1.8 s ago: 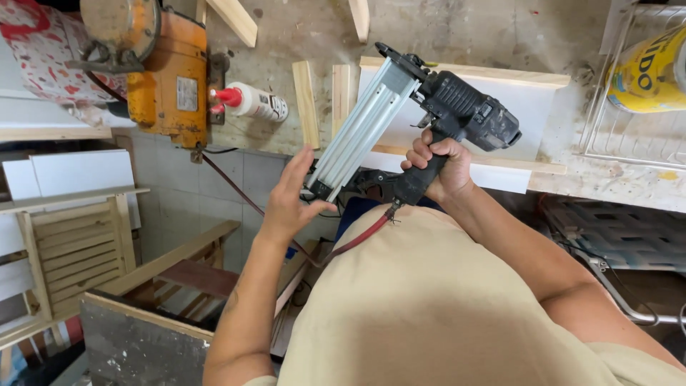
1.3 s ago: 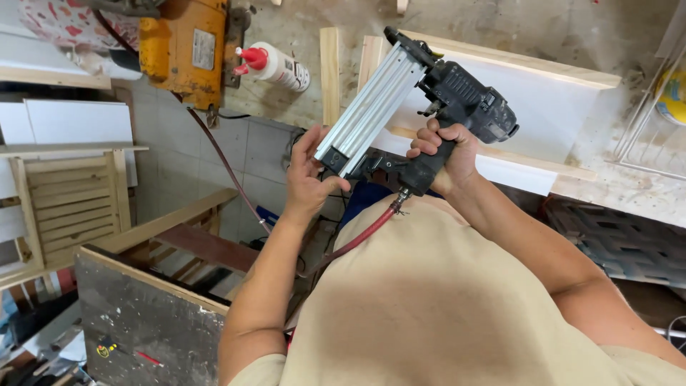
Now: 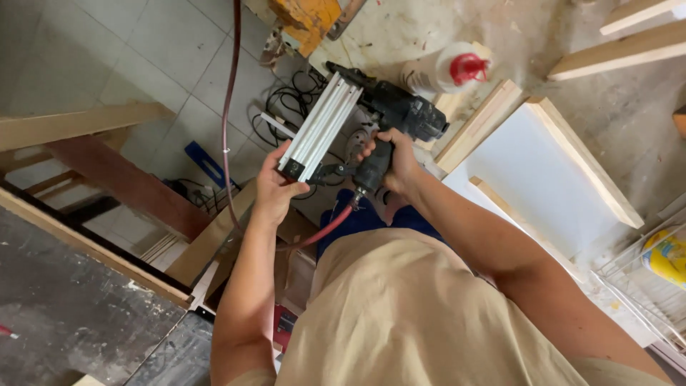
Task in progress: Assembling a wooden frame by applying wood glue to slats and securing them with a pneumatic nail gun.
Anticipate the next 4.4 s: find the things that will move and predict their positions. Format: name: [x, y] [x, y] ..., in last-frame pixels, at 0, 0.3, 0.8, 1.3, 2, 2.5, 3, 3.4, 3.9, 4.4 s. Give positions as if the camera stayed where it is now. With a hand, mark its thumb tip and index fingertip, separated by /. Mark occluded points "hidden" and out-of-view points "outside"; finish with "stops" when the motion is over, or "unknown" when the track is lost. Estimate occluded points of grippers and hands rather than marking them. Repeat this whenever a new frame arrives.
pneumatic nail gun: [370, 118] [370, 116] [368, 114] [372, 111] [366, 115] [342, 170] [338, 162] [342, 168] [366, 195] [390, 231]
white glue bottle with red cap: [442, 71] [442, 71] [442, 71] [442, 71] [442, 71] [463, 34] [452, 17] [452, 17] [452, 17] hidden
long wooden slat: [520, 225] [520, 225] [520, 225] [520, 225] [520, 225] [520, 225] [520, 225] [511, 230] [489, 237] [499, 227]
red air hose: [226, 161] [214, 158] [204, 153] [203, 138] [247, 96] [264, 101] [250, 110] [275, 115] [329, 136] [345, 161]
left hand: [311, 187]/[287, 143] [313, 186]/[292, 141] [305, 178]/[292, 133] [311, 171]/[292, 136] [390, 169]/[367, 141] [327, 205]/[329, 185] [322, 200]/[324, 185] [330, 205]/[330, 192] [362, 236]/[361, 234] [394, 273]/[393, 268]
right hand: [381, 134]/[375, 137] [346, 192]/[371, 171] [323, 185]/[333, 161] [317, 185]/[336, 165] [421, 143]/[451, 137] [427, 43]/[457, 36] unknown

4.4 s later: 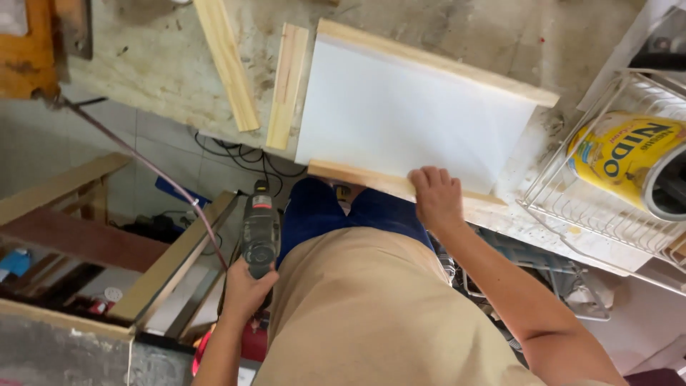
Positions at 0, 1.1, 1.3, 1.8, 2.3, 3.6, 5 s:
pneumatic nail gun: [259, 231] [234, 225] [234, 226] [257, 252] [294, 263] [291, 269] [302, 267]
short wooden slat: [286, 86] [286, 86] [286, 86] [295, 92] [272, 80] [258, 95] [313, 82]
long wooden slat: [405, 184] [394, 161] [387, 164] stops
red air hose: [166, 179] [136, 204] [133, 207] [167, 230] [194, 229] [191, 251] [188, 236]
left hand: [272, 272]/[273, 267] [234, 268]/[234, 247] [235, 270]/[237, 254] [270, 292]/[265, 274] [311, 300]/[302, 284] [303, 308]/[294, 287] [313, 308]/[305, 286]
right hand: [426, 189]/[416, 178] [408, 176]/[413, 152] [353, 129]/[340, 109] [304, 99]/[289, 93] [283, 91]/[287, 88] [268, 96]/[252, 98] [317, 90]/[307, 106]

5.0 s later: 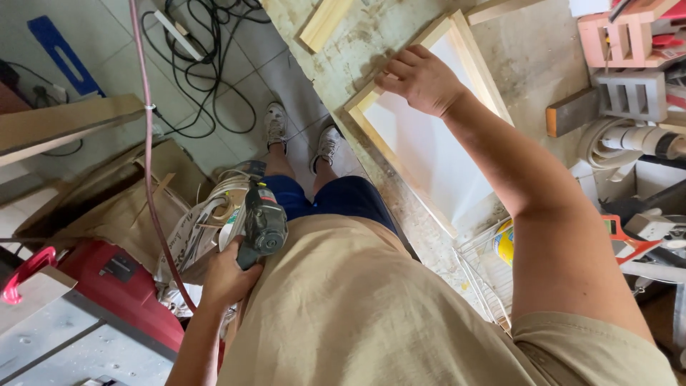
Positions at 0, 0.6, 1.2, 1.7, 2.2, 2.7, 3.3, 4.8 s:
pneumatic nail gun: [262, 220] [267, 222] [280, 217] [284, 203] [278, 185] [245, 203] [195, 201] [295, 183]
red air hose: [148, 113] [152, 119] [187, 119] [245, 103] [271, 93] [227, 60] [191, 8] [283, 76]
left hand: [259, 265]/[250, 241] [259, 262]/[259, 240] [273, 231]/[272, 213] [293, 200]/[290, 171] [300, 198]/[306, 210] [271, 216]/[274, 194] [219, 215]/[223, 212] [311, 199]/[319, 199]
right hand: [395, 75]/[381, 80] [364, 108]/[356, 97] [384, 91]/[380, 72] [397, 73]/[395, 68] [396, 73]/[397, 67] [353, 24]/outside outside [391, 73]/[391, 67]

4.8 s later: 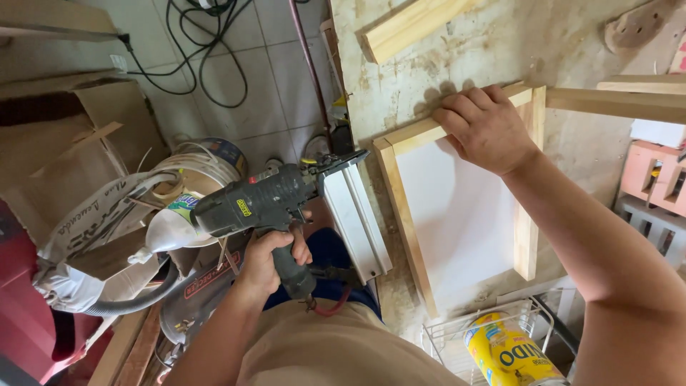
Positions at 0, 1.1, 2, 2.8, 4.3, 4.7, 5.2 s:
pneumatic nail gun: [279, 209] [288, 209] [288, 204] [289, 203] [296, 198] stops
red air hose: [313, 75] [314, 76] [306, 69] [304, 70] [314, 70] [300, 69] [299, 71]
left hand: [292, 235]/[303, 239] [303, 237]/[314, 238] [301, 233]/[312, 226] [301, 229]/[311, 218] [313, 228]/[325, 216] [307, 224]/[317, 228] [309, 218]/[317, 227]
right hand: [438, 123]/[440, 116] [439, 123]/[441, 118] [439, 122]/[442, 119] [439, 121]/[445, 121] [443, 119]/[454, 121] [443, 119]/[455, 122] [451, 114]/[456, 117]

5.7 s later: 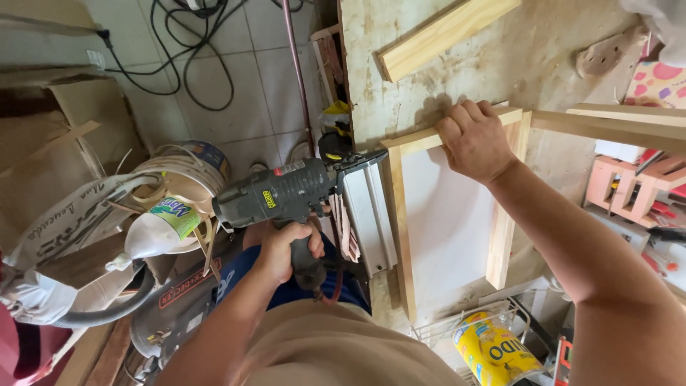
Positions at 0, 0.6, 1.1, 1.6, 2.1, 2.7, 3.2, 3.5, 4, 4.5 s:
pneumatic nail gun: [295, 198] [286, 192] [275, 188] [279, 192] [171, 229] [202, 194] [406, 90] outside outside outside
long wooden slat: [403, 236] [403, 236] [403, 236] [403, 236] [403, 236] [402, 239] [392, 221] [387, 235] stops
red air hose: [301, 80] [311, 83] [275, 90] [221, 91] [210, 109] [221, 24] hidden hidden outside outside
left hand: [310, 223]/[314, 244] [302, 224]/[302, 242] [286, 224]/[284, 232] [289, 217]/[278, 223] [191, 257]/[195, 266] [236, 248]/[238, 249] [354, 157]/[396, 63] [353, 43]/outside [377, 22]/outside [393, 18]/outside
right hand: [442, 128]/[450, 132] [435, 132]/[446, 135] [433, 137]/[444, 139] [435, 136]/[444, 139] [446, 141]/[453, 134] [396, 237]/[422, 211] [388, 239]/[401, 235] [379, 244]/[403, 235] [383, 243]/[395, 238] [383, 246]/[398, 246]

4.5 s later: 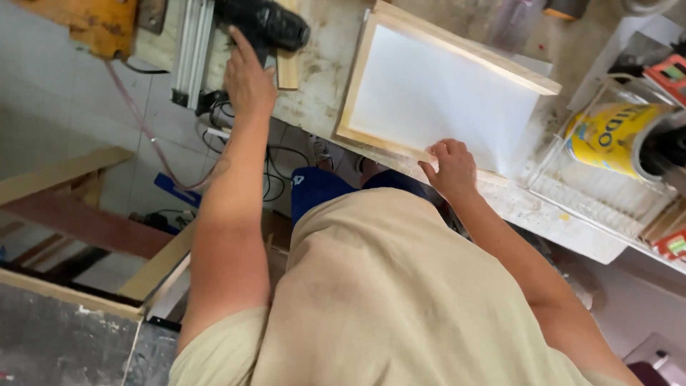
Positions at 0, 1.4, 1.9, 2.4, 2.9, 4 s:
pneumatic nail gun: [241, 32] [224, 48] [219, 41] [228, 36] [242, 36] [246, 35]
short wooden slat: [357, 73] [357, 73] [357, 73] [357, 73] [357, 73] [368, 65]
long wooden slat: [418, 155] [420, 150] [420, 150] [420, 150] [420, 150] [431, 148]
long wooden slat: [467, 48] [467, 48] [467, 48] [467, 48] [467, 48] [475, 35]
clear plastic package: [517, 21] outside outside hidden hidden hidden
red air hose: [155, 145] [188, 106] stops
left hand: [276, 65]/[233, 30] [254, 130]/[229, 120] [254, 129]/[237, 123] [256, 123]/[242, 112] [267, 115]/[253, 106] [361, 121]/[354, 111]
right hand: [422, 161]/[432, 151] outside outside unknown

